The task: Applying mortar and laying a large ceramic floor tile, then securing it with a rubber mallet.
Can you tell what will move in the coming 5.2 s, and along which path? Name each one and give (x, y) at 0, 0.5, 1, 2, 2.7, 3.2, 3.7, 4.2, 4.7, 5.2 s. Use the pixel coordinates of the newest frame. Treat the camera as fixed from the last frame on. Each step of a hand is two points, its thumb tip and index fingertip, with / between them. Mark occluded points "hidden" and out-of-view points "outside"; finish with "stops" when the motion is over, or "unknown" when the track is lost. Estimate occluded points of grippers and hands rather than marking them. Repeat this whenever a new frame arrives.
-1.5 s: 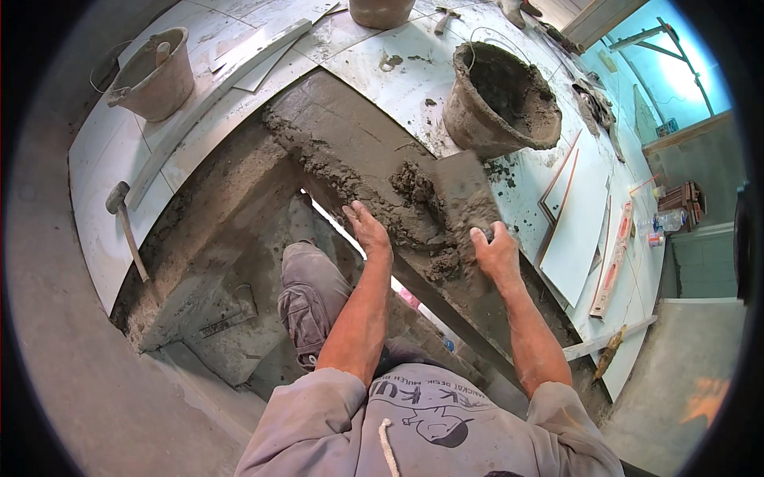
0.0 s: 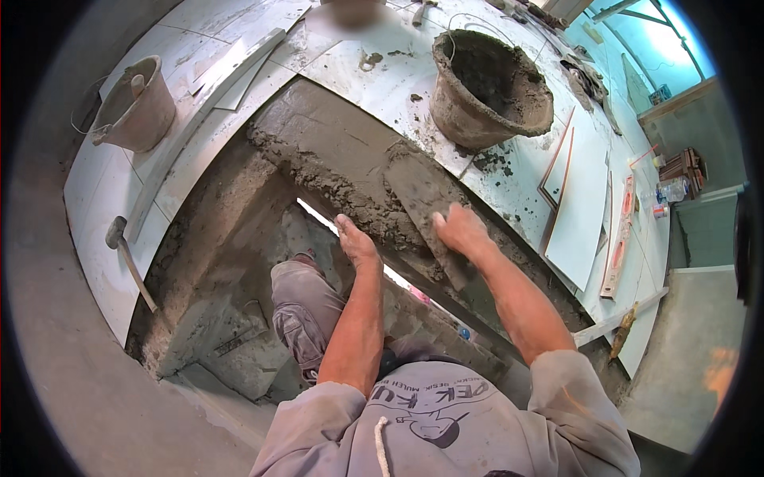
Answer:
rectangular steel plastering trowel: (430, 215) (460, 239) (408, 176) (470, 248) (412, 236) (403, 202) (446, 260) (420, 248) (345, 199) (284, 159)
left hand: (339, 217)/(340, 215) (333, 216)/(337, 216) (342, 214)/(340, 218) (342, 215)/(339, 219) (349, 209)/(338, 216) (350, 213)/(339, 217) (322, 203)/(323, 209) (255, 160)/(268, 160) (213, 145)/(230, 147) (191, 141)/(209, 143)
right hand: (438, 215)/(455, 215) (470, 235)/(486, 237) (415, 162)/(436, 160) (477, 249)/(492, 251) (407, 223)/(424, 221) (406, 175)/(422, 181) (443, 243)/(459, 249) (430, 232)/(429, 248) (361, 177)/(357, 195) (287, 137)/(286, 157)

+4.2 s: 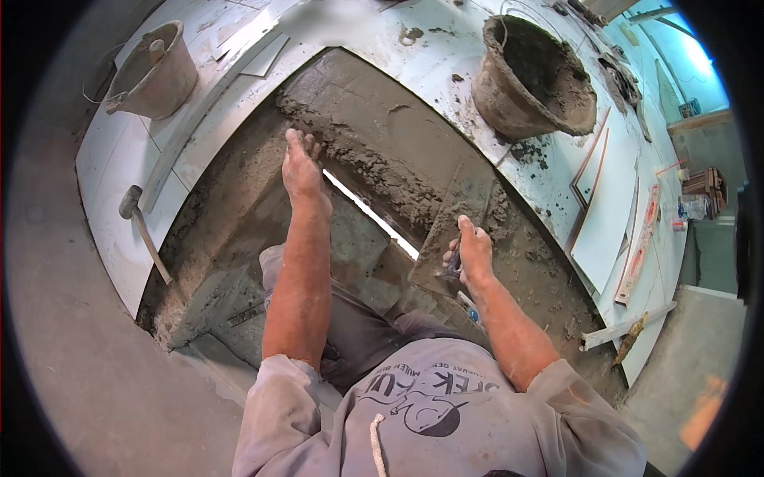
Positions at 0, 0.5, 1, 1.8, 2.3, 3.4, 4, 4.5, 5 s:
rectangular steel plastering trowel: (451, 233) (379, 175) (315, 129) (351, 105) (390, 117) (417, 205) (423, 243) (512, 290) (515, 302)
left hand: (287, 130)/(300, 131) (241, 113)/(259, 115) (216, 108)/(236, 110) (215, 108)/(236, 110) (237, 115)/(258, 116) (254, 135)/(275, 133) (268, 137)/(288, 135) (309, 131)/(324, 132) (334, 137)/(346, 139)
right hand: (464, 217)/(460, 233) (397, 155)/(391, 172) (320, 108)/(318, 127) (360, 96)/(375, 101) (394, 106)/(414, 111) (422, 253)/(429, 264) (411, 266)/(427, 263) (501, 324)/(512, 330) (506, 311)/(502, 324)

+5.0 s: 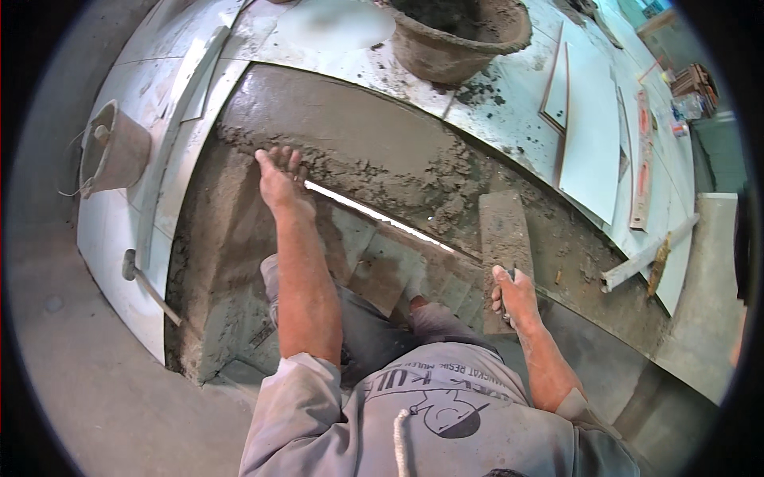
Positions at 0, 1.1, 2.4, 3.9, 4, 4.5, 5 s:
rectangular steel plastering trowel: (506, 256) (442, 223) (338, 138) (407, 165) (395, 165) (404, 152) (421, 158)
right hand: (498, 269)/(499, 284) (471, 204)/(460, 221) (344, 167)/(368, 160) (423, 180)/(446, 173) (415, 180)/(438, 174) (415, 156)/(439, 151) (426, 154)/(448, 150)

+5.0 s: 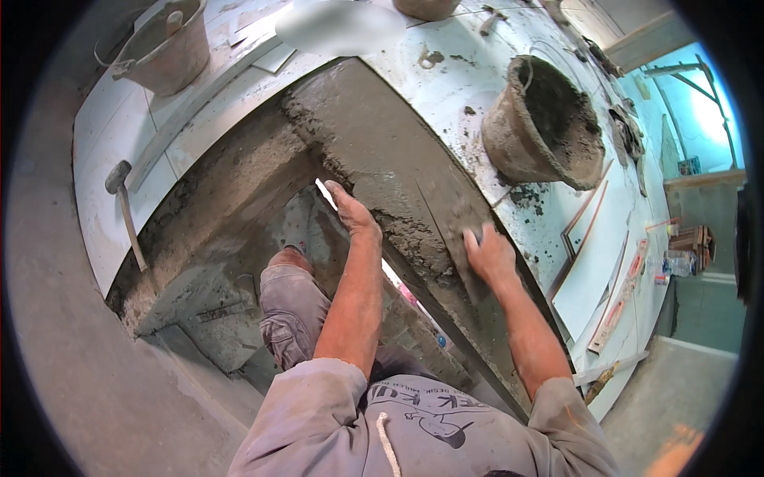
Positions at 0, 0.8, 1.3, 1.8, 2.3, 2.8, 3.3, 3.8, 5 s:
rectangular steel plastering trowel: (460, 233) (610, 154) (585, 146) (578, 134) (572, 142) (595, 228) (483, 268) (470, 267) (461, 237)
left hand: (325, 183)/(331, 178) (480, 112)/(462, 114) (522, 106)/(500, 92) (518, 107)/(498, 97) (522, 105)/(503, 92) (344, 166)/(335, 155) (377, 219)/(361, 216) stops
right hand: (468, 232)/(484, 236) (591, 151)/(590, 152) (567, 142)/(567, 138) (563, 143)/(569, 145) (576, 153)/(584, 153) (620, 235)/(610, 231) (462, 291)/(481, 282) (449, 287)/(466, 281) (475, 253)/(492, 251)

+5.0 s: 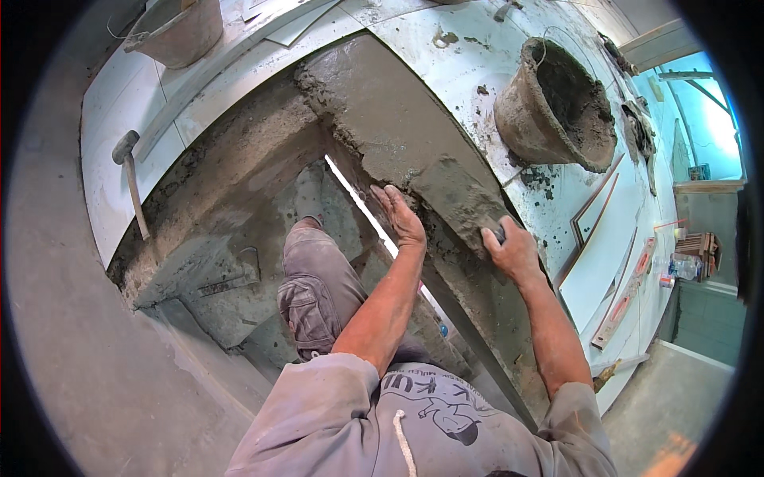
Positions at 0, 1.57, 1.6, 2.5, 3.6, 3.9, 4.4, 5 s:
rectangular steel plastering trowel: (472, 215) (452, 209) (446, 213) (383, 83) (479, 235) (488, 277) (355, 208) (399, 240)
left hand: (386, 189)/(373, 186) (360, 186)/(359, 181) (353, 185)/(353, 180) (355, 152)/(352, 158) (344, 161)/(340, 159) (358, 188)/(358, 182) (234, 237)/(247, 222) (244, 235)/(257, 218)
right hand: (486, 230)/(503, 230) (468, 221)/(488, 221) (465, 229)/(486, 228) (394, 81)/(419, 83) (484, 231)/(500, 236) (491, 284)/(504, 287) (337, 240)/(349, 232) (370, 245)/(381, 240)

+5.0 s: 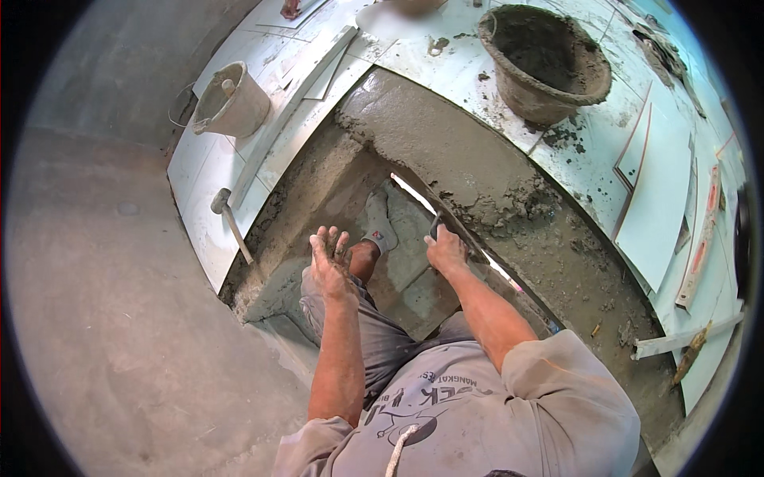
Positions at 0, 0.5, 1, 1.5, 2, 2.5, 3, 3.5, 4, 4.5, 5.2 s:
rectangular steel plastering trowel: (451, 229) (523, 299) (575, 303) (571, 296) (571, 296) (571, 296) (571, 296) (571, 296) (571, 296) (576, 302) (590, 279)
left hand: (310, 238)/(325, 229) (370, 219)/(380, 212) (462, 219)/(467, 218) (449, 202)/(447, 197) (514, 150)/(525, 147) (329, 221)/(351, 201) (370, 232)/(382, 231) (324, 193)/(342, 195) (289, 198)/(310, 202) (324, 146)/(337, 162) (469, 101)/(469, 122)
right hand: (429, 239)/(440, 233) (510, 314)/(521, 308) (575, 308)/(587, 310) (561, 250)/(568, 230) (553, 234)/(568, 216) (576, 266)/(585, 256) (520, 240)/(531, 232) (504, 231)/(515, 226) (532, 210)/(543, 218) (569, 298)/(587, 294) (588, 305)/(596, 301)

